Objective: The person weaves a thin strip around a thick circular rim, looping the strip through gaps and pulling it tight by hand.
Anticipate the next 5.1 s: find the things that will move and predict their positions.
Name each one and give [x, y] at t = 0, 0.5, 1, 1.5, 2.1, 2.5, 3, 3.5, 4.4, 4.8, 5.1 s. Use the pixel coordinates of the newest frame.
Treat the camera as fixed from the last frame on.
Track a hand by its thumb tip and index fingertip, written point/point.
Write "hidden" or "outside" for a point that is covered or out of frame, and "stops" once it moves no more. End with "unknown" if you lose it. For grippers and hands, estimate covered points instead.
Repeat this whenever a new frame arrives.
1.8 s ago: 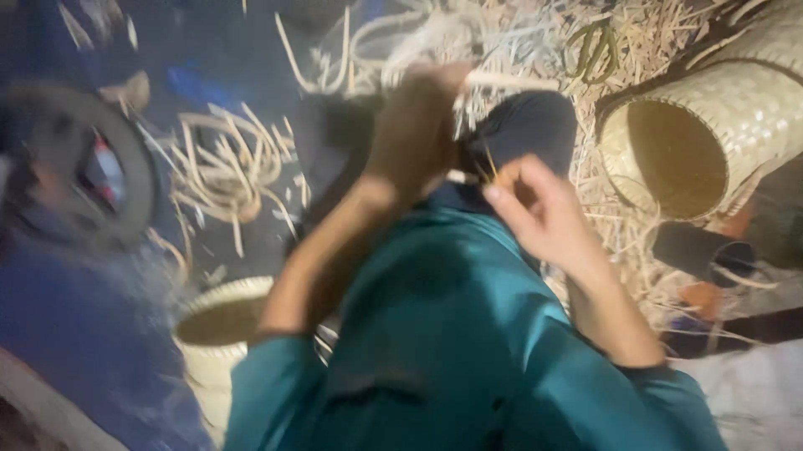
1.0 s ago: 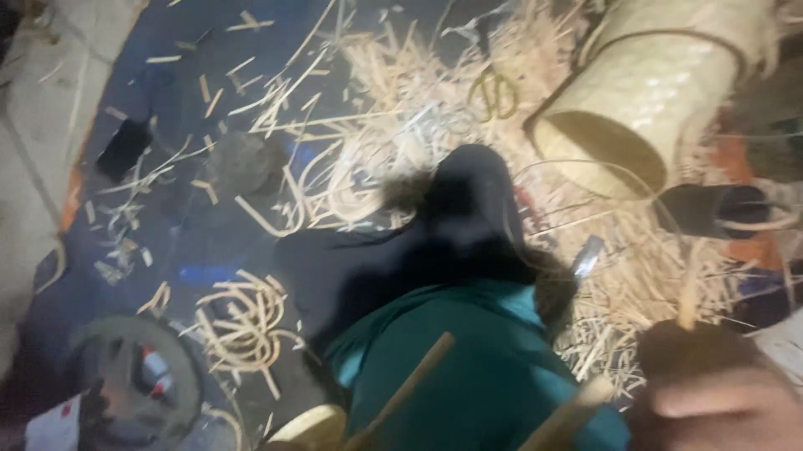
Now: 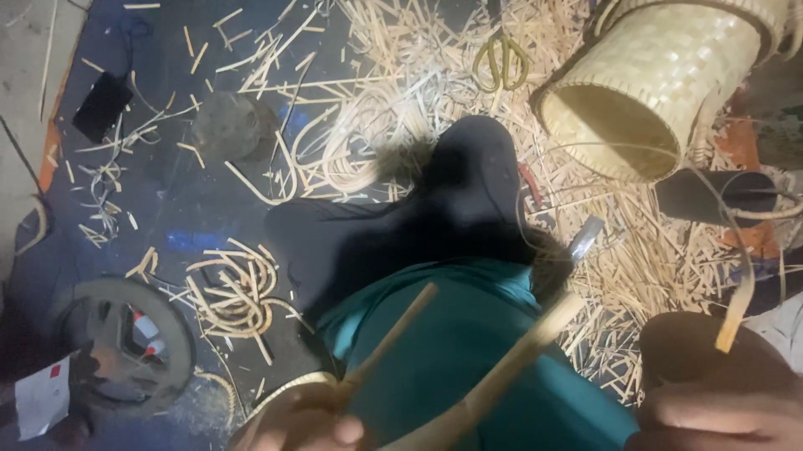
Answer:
U-shaped rattan rim piece: [420, 401] [334, 250] [325, 202] [261, 173] [378, 202] [376, 212] [392, 231] [385, 233] [385, 237] [379, 236] [376, 235]
thin orange binding strip: [738, 307] [542, 232] [401, 178] [417, 172] [420, 245] [401, 207] [417, 212] [418, 210] [419, 218] [415, 220] [408, 223]
left hand: [312, 356]/[283, 336] [323, 282]/[292, 263] [325, 191]/[319, 172] [236, 161]/[241, 145] [369, 177]/[379, 158] [369, 191]/[374, 176] [386, 203]/[393, 191] [389, 214]/[388, 200] [395, 224]/[385, 209] [386, 220]/[380, 208] [382, 219]/[376, 208]
right hand: outside/[650, 437] [532, 332]/[512, 309] [470, 201]/[466, 189] [671, 257]/[672, 246] [621, 301]/[624, 234] [406, 215]/[401, 211] [429, 217]/[426, 222] [429, 181]/[428, 184] [426, 222]/[421, 211] [423, 227]/[422, 222] [433, 222]/[433, 221]

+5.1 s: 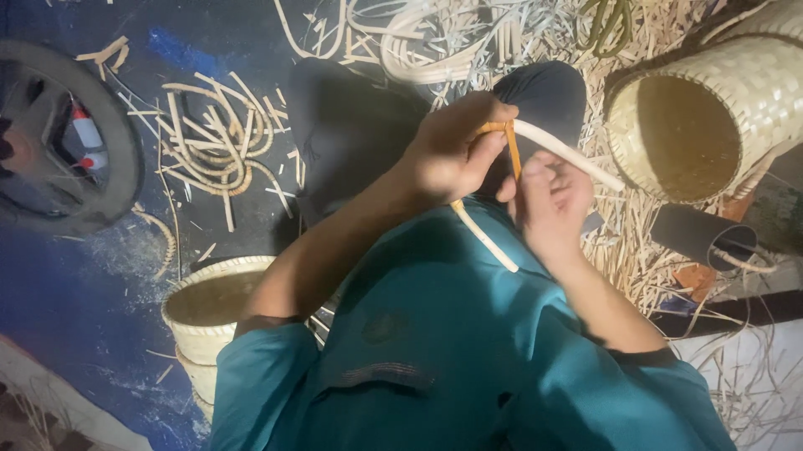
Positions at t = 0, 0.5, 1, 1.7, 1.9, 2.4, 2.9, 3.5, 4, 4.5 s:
U-shaped rattan rim piece: [483, 150] [475, 156] [474, 157] [469, 146] [470, 150] [491, 115] [490, 82] [483, 76] [501, 93] [518, 110]
thin orange binding strip: [513, 153] [504, 161] [506, 131] [492, 126] [488, 130] [524, 95] [537, 128] [541, 208] [518, 113] [545, 124]
left hand: [498, 135]/[505, 118] [494, 134]/[501, 121] [491, 140]/[506, 125] [480, 130]/[495, 119] [482, 135]/[495, 126] [511, 121]/[511, 108] [512, 113]/[544, 85] [502, 107]/[520, 83] [504, 102]/[508, 71] [524, 111]/[534, 94]
right hand: [531, 163]/[523, 162] [525, 158]/[497, 131] [506, 125]/[506, 108] [506, 131]/[500, 104] [504, 120]/[497, 101] [589, 79]/[564, 69] [549, 128]/[543, 144] [513, 107]/[505, 122] [515, 114]/[514, 118] [548, 138]/[547, 135]

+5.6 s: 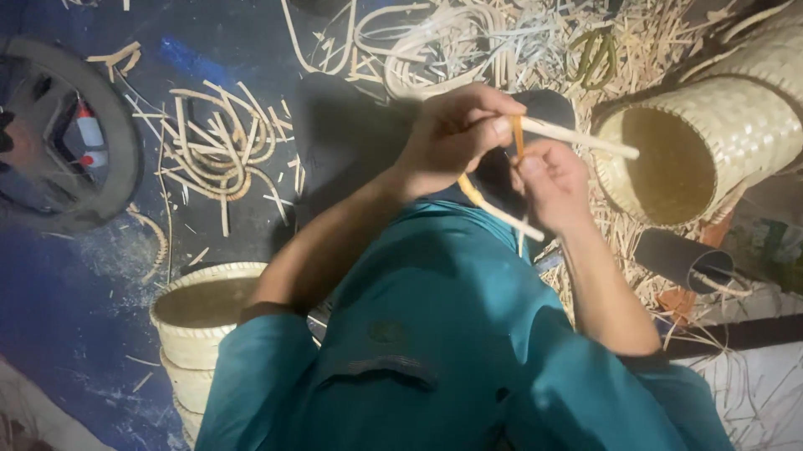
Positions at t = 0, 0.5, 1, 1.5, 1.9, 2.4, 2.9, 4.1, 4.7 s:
U-shaped rattan rim piece: [489, 144] [497, 160] [527, 136] [490, 142] [486, 150] [512, 162] [542, 150] [521, 186] [521, 140]
thin orange binding strip: [518, 140] [527, 127] [539, 196] [521, 138] [517, 147] [549, 142] [552, 163] [551, 181] [561, 158]
left hand: [498, 124]/[513, 114] [514, 143]/[514, 142] [517, 136]/[527, 137] [499, 117]/[511, 106] [501, 126]/[513, 118] [529, 159]/[532, 155] [539, 154]/[553, 142] [535, 171]/[537, 168] [542, 150]/[550, 143]
right hand: [525, 159]/[520, 158] [569, 116]/[560, 108] [536, 176]/[535, 171] [527, 161]/[526, 161] [517, 166]/[519, 171] [573, 141]/[580, 132] [553, 180]/[550, 149] [549, 158]/[550, 158] [567, 184]/[574, 182]

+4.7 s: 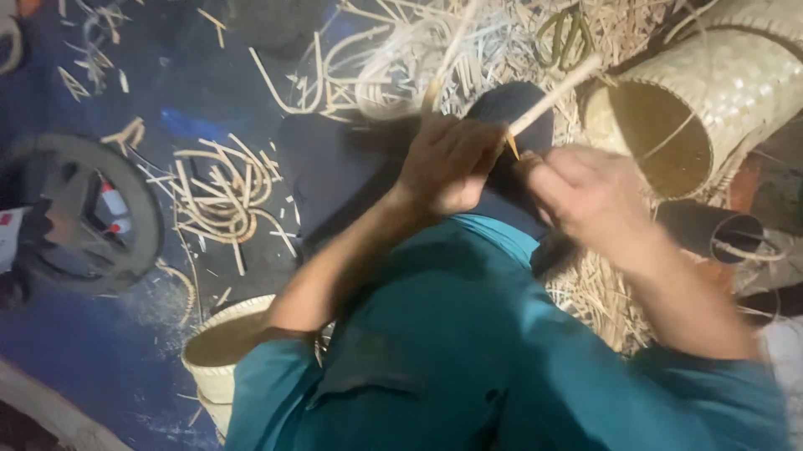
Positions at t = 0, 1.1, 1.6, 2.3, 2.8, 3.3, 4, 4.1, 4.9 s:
U-shaped rattan rim piece: [470, 138] [481, 164] [482, 194] [439, 164] [441, 157] [376, 110] [367, 99] [368, 97] [354, 102]
thin orange binding strip: [514, 148] [507, 151] [510, 217] [468, 173] [471, 166] [436, 109] [437, 98] [398, 81] [385, 85]
yellow-handled scissors: [565, 35] [565, 35] [565, 35] [565, 35] [591, 30] [611, 27] [571, 174] [517, 208] [506, 137]
left hand: [494, 143]/[498, 136] [486, 155]/[500, 144] [503, 219]/[506, 198] [439, 150]/[440, 153] [439, 139]/[441, 141] [367, 82]/[371, 80] [356, 73]/[358, 66] [356, 71]/[358, 63] [345, 80]/[352, 71]
right hand: [528, 171]/[532, 169] [519, 161]/[509, 151] [520, 193]/[520, 192] [491, 192]/[489, 202] [502, 189]/[499, 192] [595, 29]/[604, 35] [554, 155]/[534, 169] [512, 185]/[494, 202] [496, 163]/[497, 157]

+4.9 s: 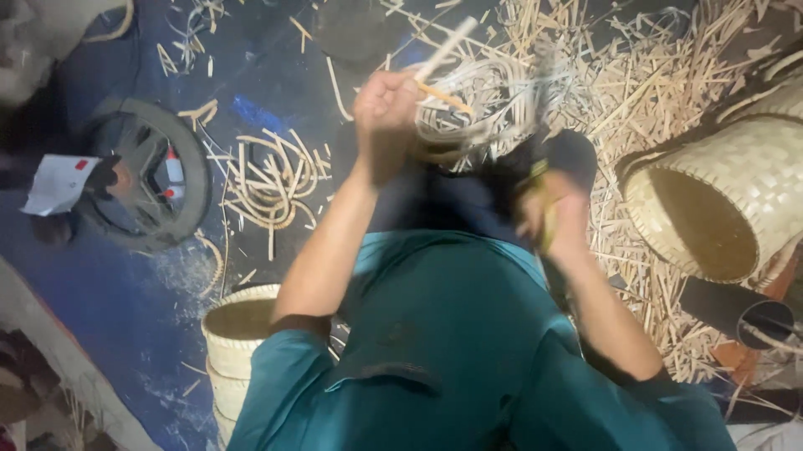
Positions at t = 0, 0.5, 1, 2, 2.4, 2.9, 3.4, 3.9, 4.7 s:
U-shaped rattan rim piece: [414, 106] [481, 204] [490, 220] stops
thin orange binding strip: [445, 98] [513, 208] [516, 215] [517, 215] [518, 212] [519, 211] [516, 213] [511, 215] [517, 211]
yellow-handled scissors: [542, 169] [592, 129] stops
left hand: [411, 85]/[419, 79] [496, 173]/[497, 178] [503, 200]/[516, 198] [506, 202]/[518, 201] [500, 204]/[516, 199] [496, 204]/[511, 196] stops
right hand: [528, 191]/[529, 187] [570, 183]/[578, 164] [540, 198]/[541, 190] [537, 200]/[539, 196] [545, 195]/[549, 197] [541, 197]/[543, 199] [531, 202]/[535, 199] [520, 208]/[519, 202] [519, 204]/[520, 195]

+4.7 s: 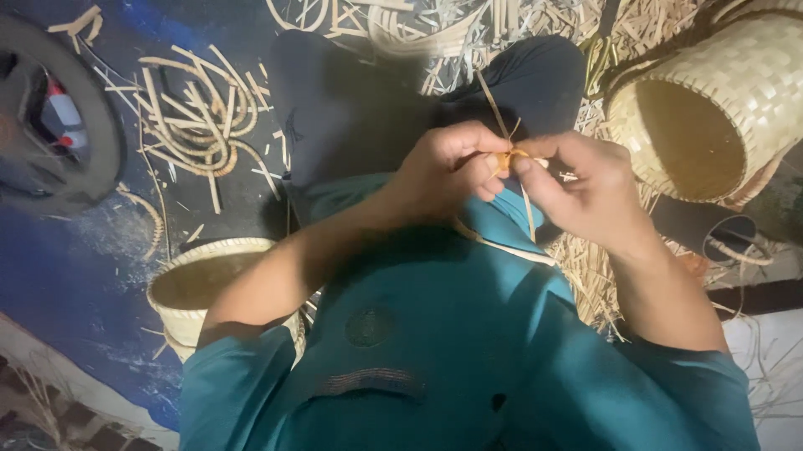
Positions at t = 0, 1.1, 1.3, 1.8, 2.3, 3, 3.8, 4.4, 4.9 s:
U-shaped rattan rim piece: [487, 182] [526, 138] [539, 132] [533, 131] [502, 148] [496, 158] [479, 155] [486, 152] [535, 121]
thin orange binding strip: [518, 169] [559, 135] [565, 129] [569, 122] [543, 145] [520, 157] [511, 129] [504, 127] [547, 111]
left hand: [492, 161]/[508, 154] [537, 151]/[551, 126] [548, 144]/[564, 117] [534, 142]/[554, 122] [520, 152]/[535, 135] [500, 176]/[502, 153] [486, 122]/[506, 120] [485, 141]/[478, 146] [517, 141]/[525, 125]
right hand: [522, 163]/[523, 151] [570, 156]/[583, 145] [556, 149]/[565, 139] [559, 151]/[554, 161] [567, 154]/[557, 165] [539, 169]/[534, 177] [515, 149]/[517, 148] [503, 145]/[521, 140] [545, 134]/[535, 128]

